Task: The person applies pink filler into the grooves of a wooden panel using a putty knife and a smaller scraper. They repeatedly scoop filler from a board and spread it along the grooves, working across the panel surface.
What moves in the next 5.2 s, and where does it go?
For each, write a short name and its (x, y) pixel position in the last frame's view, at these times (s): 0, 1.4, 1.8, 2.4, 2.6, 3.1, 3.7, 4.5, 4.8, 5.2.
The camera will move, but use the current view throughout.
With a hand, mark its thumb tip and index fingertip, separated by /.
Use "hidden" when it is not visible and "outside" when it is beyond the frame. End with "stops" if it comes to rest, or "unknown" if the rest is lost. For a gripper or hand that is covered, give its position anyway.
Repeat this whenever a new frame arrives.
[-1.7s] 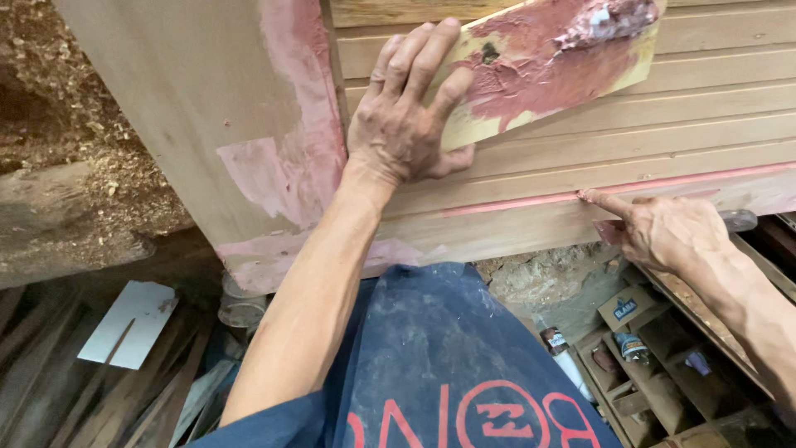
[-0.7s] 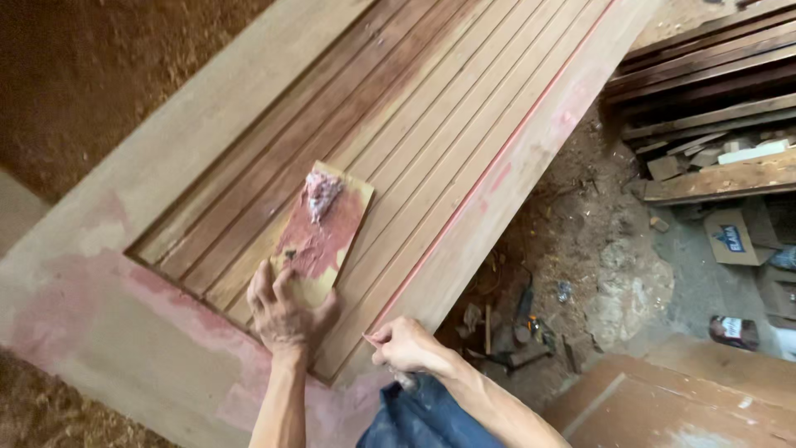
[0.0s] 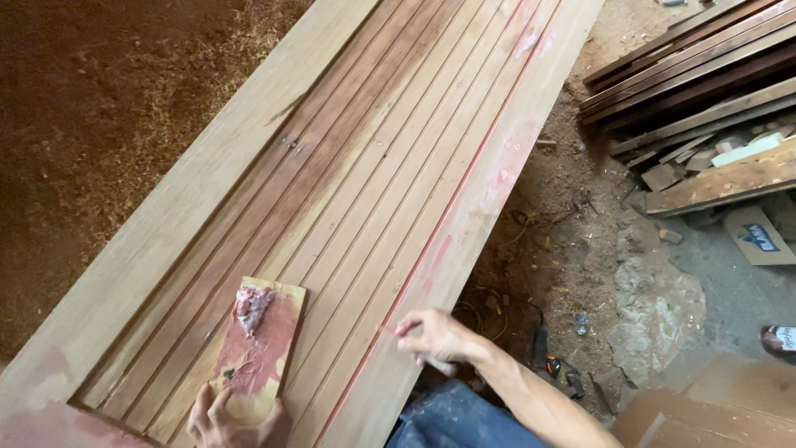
yellow mixing board with pink filler: (257, 348) (472, 54) (479, 57) (480, 67) (480, 71) (487, 72) (490, 73) (462, 80) stops
putty knife with dark handle: (423, 346) (594, 137) (571, 133) (612, 96) (601, 113) (567, 111) (584, 91) (540, 46) (536, 53) (539, 54)
left hand: (275, 394)/(229, 385) (479, 104)/(460, 89) (483, 107)/(460, 88) (486, 118)/(463, 99) (487, 123)/(462, 105) (491, 129)/(467, 108) (496, 130)/(468, 112) (481, 132)/(445, 125) (486, 129)/(444, 122) (486, 125)/(452, 117)
right hand: (406, 342)/(404, 333) (596, 145)/(591, 131) (570, 123)/(568, 132) (608, 95)/(605, 80) (595, 111)/(589, 101) (555, 106)/(548, 95) (577, 85)/(567, 79) (542, 63)/(545, 56) (540, 73)/(538, 66) (542, 73)/(542, 66)

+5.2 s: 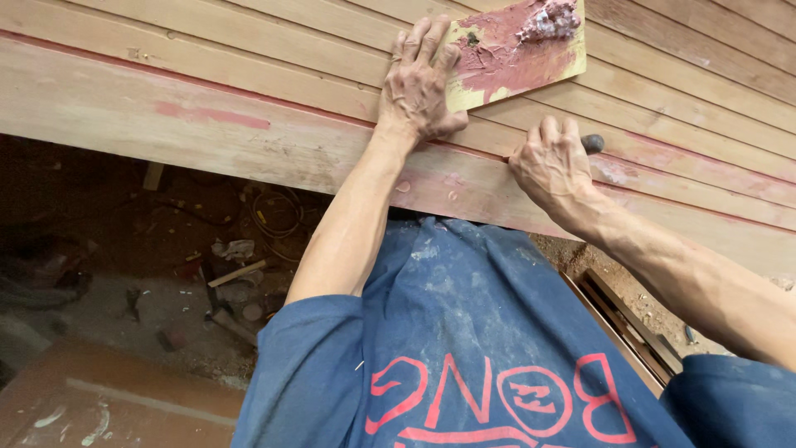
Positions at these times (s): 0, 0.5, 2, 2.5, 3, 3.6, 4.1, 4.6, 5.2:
yellow mixing board with pink filler: (514, 52) (514, 48) (484, 88) (476, 78) (483, 64) (482, 71) (479, 77) (482, 69) (476, 68)
putty knife with dark handle: (556, 149) (593, 173) (506, 254) (460, 237) (456, 229) (463, 239) (455, 234) (443, 230) (482, 236)
left hand: (455, 112)/(453, 54) (455, 112)/(453, 53) (417, 126)/(426, 77) (400, 126)/(401, 83) (400, 131)/(404, 79) (404, 136)/(407, 83) (402, 137)/(407, 82) stops
right hand: (532, 162)/(541, 159) (564, 141)/(580, 159) (519, 236)/(535, 223) (451, 248)/(456, 217) (444, 227)/(451, 210) (451, 229)/(473, 239) (437, 237)/(443, 213) (432, 223)/(432, 212) (475, 239)/(474, 217)

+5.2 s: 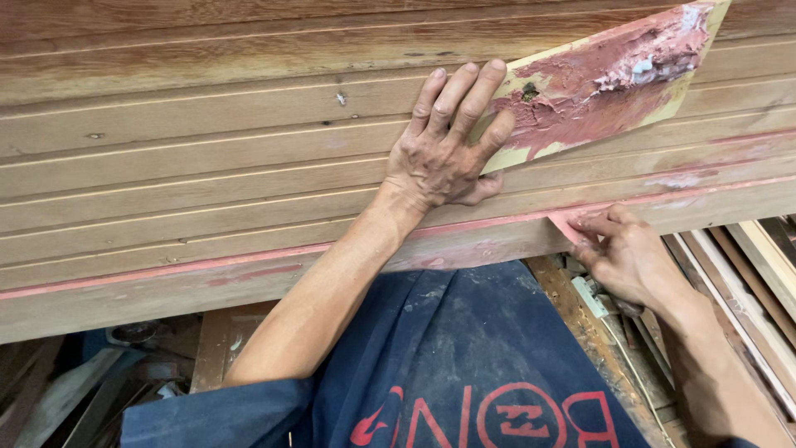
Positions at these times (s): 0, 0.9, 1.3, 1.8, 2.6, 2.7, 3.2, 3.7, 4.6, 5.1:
yellow mixing board with pink filler: (595, 85) (593, 79) (606, 72) (601, 84) (616, 97) (610, 99) (601, 86) (541, 131) (537, 106) (534, 101)
putty knife with dark handle: (587, 245) (565, 246) (568, 239) (589, 236) (663, 254) (645, 267) (522, 256) (499, 276) (453, 260) (497, 249)
left hand: (497, 176)/(498, 115) (490, 169)/(496, 112) (498, 165)/(506, 106) (498, 168)/(510, 109) (508, 175)/(520, 120) (505, 174)/(520, 122) (507, 168)/(519, 105) (451, 185)/(472, 132) (449, 176)/(470, 109) (447, 176)/(468, 101)
right hand: (580, 250)/(576, 220) (551, 253)/(550, 222) (556, 238)/(550, 219) (535, 256)/(518, 216) (663, 248)/(658, 216) (648, 256)/(642, 217) (519, 235)/(522, 217) (488, 282)/(488, 253) (450, 261)/(446, 255) (493, 259)/(453, 224)

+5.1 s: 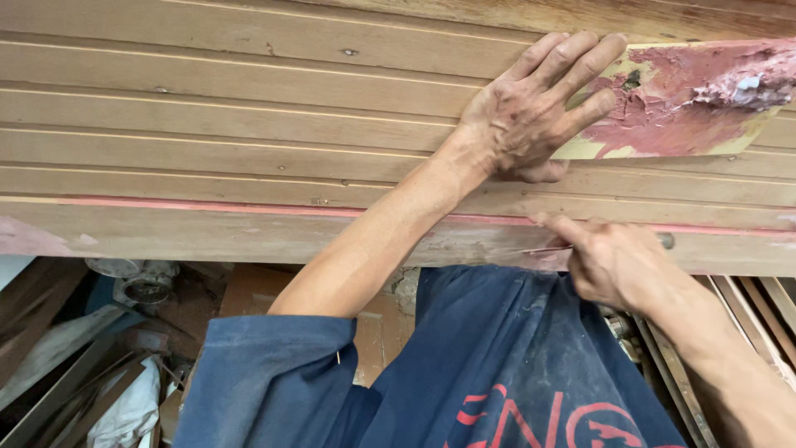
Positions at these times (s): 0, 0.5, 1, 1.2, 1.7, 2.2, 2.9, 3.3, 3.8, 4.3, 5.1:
yellow mixing board with pink filler: (682, 98) (677, 104) (649, 95) (743, 95) outside outside outside outside outside outside outside
putty knife with dark handle: (591, 248) (609, 252) (662, 244) (689, 246) outside outside outside outside outside outside outside
left hand: (556, 166)/(608, 90) (551, 165)/(600, 96) (546, 145)/(575, 97) (636, 145)/(675, 102) outside outside outside (793, 166)/outside (786, 161)/outside (782, 161)/outside (779, 161)/outside
right hand: (584, 258)/(546, 216) (568, 263)/(537, 223) (666, 257)/(646, 217) (675, 255)/(680, 218) outside outside outside outside outside outside (792, 260)/(795, 243)

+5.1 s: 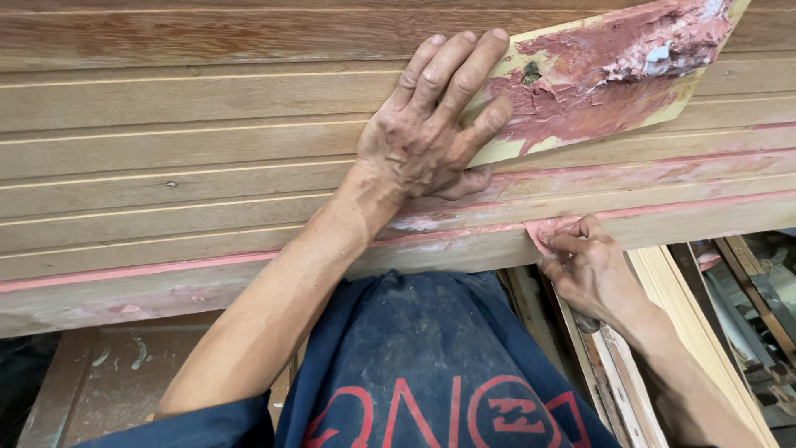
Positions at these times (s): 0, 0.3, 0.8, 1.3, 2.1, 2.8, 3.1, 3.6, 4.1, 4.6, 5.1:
yellow mixing board with pink filler: (599, 77) (598, 81) (598, 89) (594, 92) (591, 114) (569, 226) (604, 183) (679, 24) (642, 77) (619, 71) (614, 76)
putty knife with dark handle: (560, 258) (592, 256) (592, 258) (606, 262) (749, 284) (551, 231) (565, 200) (653, 150) (634, 192) (640, 133) (632, 113)
left hand: (471, 166)/(489, 105) (476, 171)/(493, 112) (469, 164)/(492, 112) (483, 174)/(491, 113) (514, 204)/(492, 128) (471, 268)/(482, 252) (501, 236)/(517, 211) (568, 103)/(582, 55) (545, 111)/(593, 57) (518, 116)/(573, 46) (519, 126)/(565, 52)
right hand: (548, 263)/(555, 242) (561, 251)/(561, 238) (583, 264)/(580, 237) (601, 271)/(577, 235) (707, 284)/(713, 261) (539, 235)/(536, 201) (563, 206)/(555, 163) (643, 166)/(656, 135) (635, 191)/(647, 173) (626, 140)/(652, 115) (623, 107)/(619, 93)

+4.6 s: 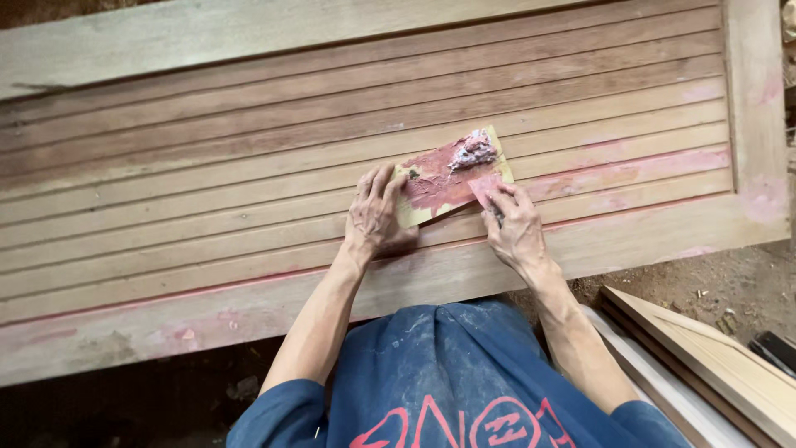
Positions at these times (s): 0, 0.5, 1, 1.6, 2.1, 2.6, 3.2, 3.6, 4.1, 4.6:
yellow mixing board with pink filler: (450, 177) (451, 181) (383, 169) (177, 159) (203, 154) (199, 150) (197, 149) (198, 149) (193, 147) (183, 138)
putty knife with dark handle: (493, 204) (492, 198) (472, 236) (445, 282) (383, 247) (369, 250) (389, 240) (329, 251) (249, 256) (271, 240)
left hand: (411, 223)/(402, 173) (418, 230)/(408, 179) (366, 217)/(343, 177) (191, 218)/(149, 203) (214, 213)/(172, 191) (209, 212)/(166, 191) (207, 214)/(163, 193) (207, 211)/(166, 188) (206, 204)/(163, 183) (202, 201)/(157, 174)
right hand: (488, 212)/(491, 191) (480, 196)/(476, 190) (470, 223)/(464, 205) (452, 268)/(459, 254) (371, 247)/(379, 226) (362, 232)/(369, 219) (380, 216)/(389, 211) (311, 236)/(322, 223) (246, 260)/(246, 235) (262, 238)/(267, 223)

